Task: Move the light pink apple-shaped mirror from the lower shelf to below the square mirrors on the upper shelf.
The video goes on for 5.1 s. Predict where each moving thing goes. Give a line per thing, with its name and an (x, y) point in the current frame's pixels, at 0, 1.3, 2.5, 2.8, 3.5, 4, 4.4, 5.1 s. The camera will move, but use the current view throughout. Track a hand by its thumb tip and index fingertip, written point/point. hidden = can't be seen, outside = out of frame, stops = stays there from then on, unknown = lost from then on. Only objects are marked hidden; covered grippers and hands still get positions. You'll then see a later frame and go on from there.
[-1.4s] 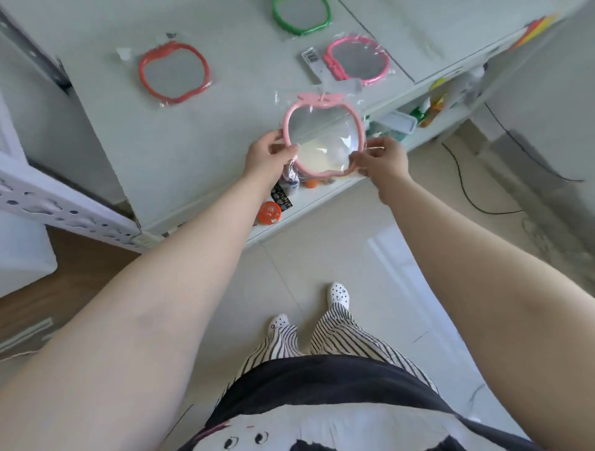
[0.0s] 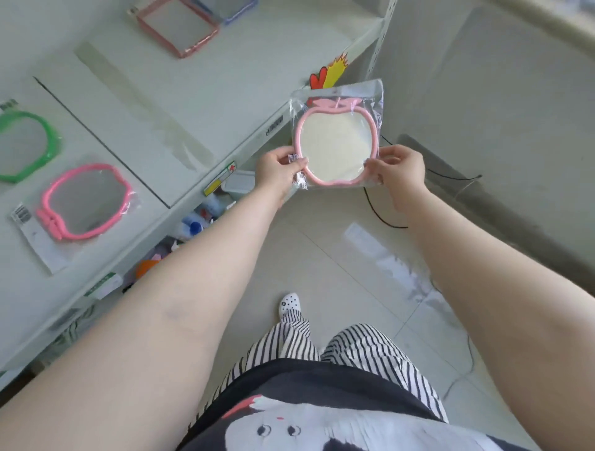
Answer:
light pink apple-shaped mirror: (336, 144) (311, 14) (304, 27) (301, 30) (304, 21) stops
left hand: (306, 163)/(302, 152) (304, 19)/(297, 16) (284, 17)/outside (279, 20)/(267, 3) (303, 25)/(280, 7) outside outside (210, 16)/(190, 13)
right hand: (367, 166)/(372, 157) outside outside outside (326, 4)/outside outside outside outside

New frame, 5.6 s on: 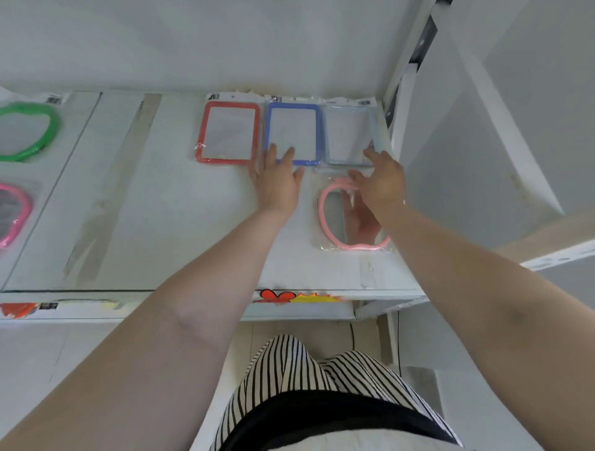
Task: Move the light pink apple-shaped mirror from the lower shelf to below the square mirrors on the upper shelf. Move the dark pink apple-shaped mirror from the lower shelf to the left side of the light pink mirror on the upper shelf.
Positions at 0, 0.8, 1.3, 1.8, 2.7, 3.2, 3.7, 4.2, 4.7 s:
light pink apple-shaped mirror: (354, 216) (354, 212) (363, 207) stops
dark pink apple-shaped mirror: (9, 216) (9, 216) (9, 216) (9, 216) (9, 216) outside outside outside outside
left hand: (298, 167)/(290, 147) (331, 227)/(324, 199) (117, 289)/(113, 253) outside outside outside outside outside outside
right hand: (351, 169)/(365, 152) (368, 211)/(380, 190) (171, 277)/(169, 241) outside outside outside outside outside outside

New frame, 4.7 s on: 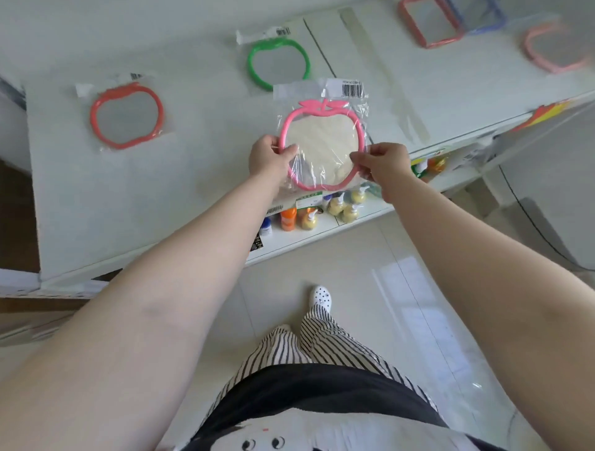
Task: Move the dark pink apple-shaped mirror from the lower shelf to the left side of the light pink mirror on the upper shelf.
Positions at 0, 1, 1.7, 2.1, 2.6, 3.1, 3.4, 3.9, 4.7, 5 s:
dark pink apple-shaped mirror: (322, 147) (515, 186) (541, 122) (519, 91) (487, 82) (474, 81) (474, 80) (472, 80) (473, 80) (465, 80)
left hand: (295, 144)/(286, 146) (513, 183)/(509, 179) (547, 105)/(534, 100) (541, 81)/(523, 80) (505, 74)/(510, 67) (494, 70)/(484, 69) (509, 66)/(484, 47) (518, 71)/(499, 42) (527, 61)/(507, 38) (541, 59)/(518, 43)
right hand: (353, 160)/(359, 162) (575, 202)/(584, 204) outside outside (554, 44)/(543, 24) (547, 42)/(541, 32) (541, 54)/(538, 47) (540, 56)/(535, 50) (545, 51)/(547, 38) (556, 61)/(564, 42)

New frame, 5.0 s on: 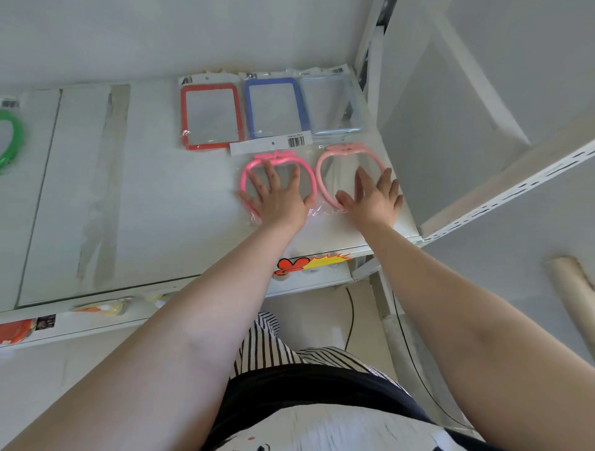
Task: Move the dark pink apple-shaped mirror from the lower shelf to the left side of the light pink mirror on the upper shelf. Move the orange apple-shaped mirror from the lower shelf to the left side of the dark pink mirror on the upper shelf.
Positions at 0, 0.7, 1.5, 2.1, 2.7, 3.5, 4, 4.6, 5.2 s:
left hand: (313, 191)/(294, 164) (315, 189)/(297, 161) (103, 289)/(101, 251) outside outside outside outside outside outside
right hand: (342, 193)/(362, 170) (337, 189)/(351, 169) (158, 271)/(161, 241) outside outside outside outside outside outside

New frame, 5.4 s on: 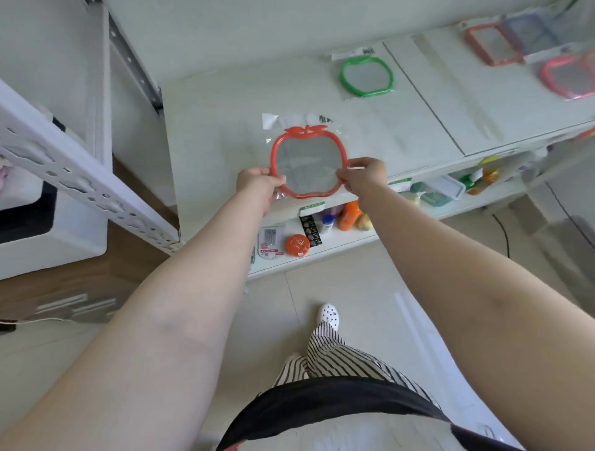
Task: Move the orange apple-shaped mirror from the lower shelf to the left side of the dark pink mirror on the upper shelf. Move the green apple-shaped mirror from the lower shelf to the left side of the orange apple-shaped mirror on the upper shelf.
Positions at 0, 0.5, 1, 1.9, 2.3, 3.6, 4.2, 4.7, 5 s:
orange apple-shaped mirror: (309, 164) (428, 176) (550, 168) (550, 107) (540, 95) (527, 92) stops
left hand: (286, 182)/(279, 172) (403, 192)/(402, 183) (529, 185)/(534, 176) (539, 118)/(526, 113) (533, 110)/(540, 100) (527, 99)/(512, 91) (524, 96)/(504, 85) (500, 150)/(479, 133) (456, 214)/(444, 204)
right hand: (339, 174)/(345, 166) (465, 192)/(466, 186) (593, 187)/(593, 174) outside/(592, 82) (573, 75)/(563, 64) (552, 91)/(553, 77) (560, 86)/(557, 74) (529, 137)/(518, 122) (487, 193)/(473, 180)

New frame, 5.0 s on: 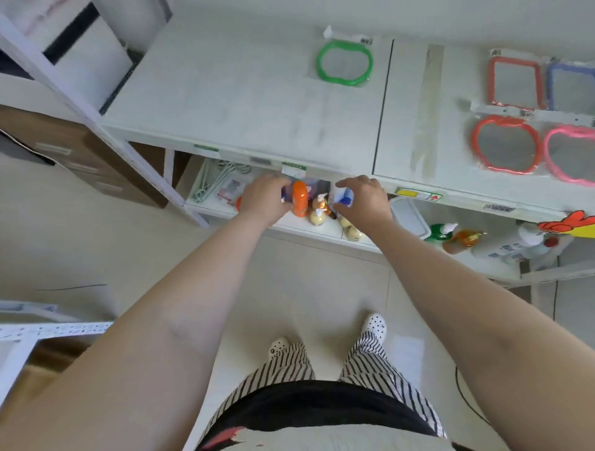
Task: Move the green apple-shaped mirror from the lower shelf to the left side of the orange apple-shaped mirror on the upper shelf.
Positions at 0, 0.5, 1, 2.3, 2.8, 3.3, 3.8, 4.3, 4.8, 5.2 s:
green apple-shaped mirror: (344, 63) (344, 63) (344, 63) (336, 73) (329, 101) (335, 164) (410, 202) (429, 160) (432, 131) (429, 136)
left hand: (288, 205)/(291, 193) (245, 170)/(246, 147) (264, 106)/(265, 85) (309, 70)/(309, 70) (294, 102)/(296, 96) (295, 165)/(298, 154) (374, 213)/(368, 196) (399, 168)/(394, 156) (410, 136)/(399, 128) (410, 136)/(402, 129)
right hand: (337, 205)/(337, 189) (285, 175)/(285, 159) (307, 116)/(314, 99) (352, 78)/(357, 82) (346, 115)/(350, 112) (354, 189)/(355, 188) (446, 234)/(447, 231) (467, 183)/(469, 182) (468, 146)/(471, 143) (466, 144)/(467, 139)

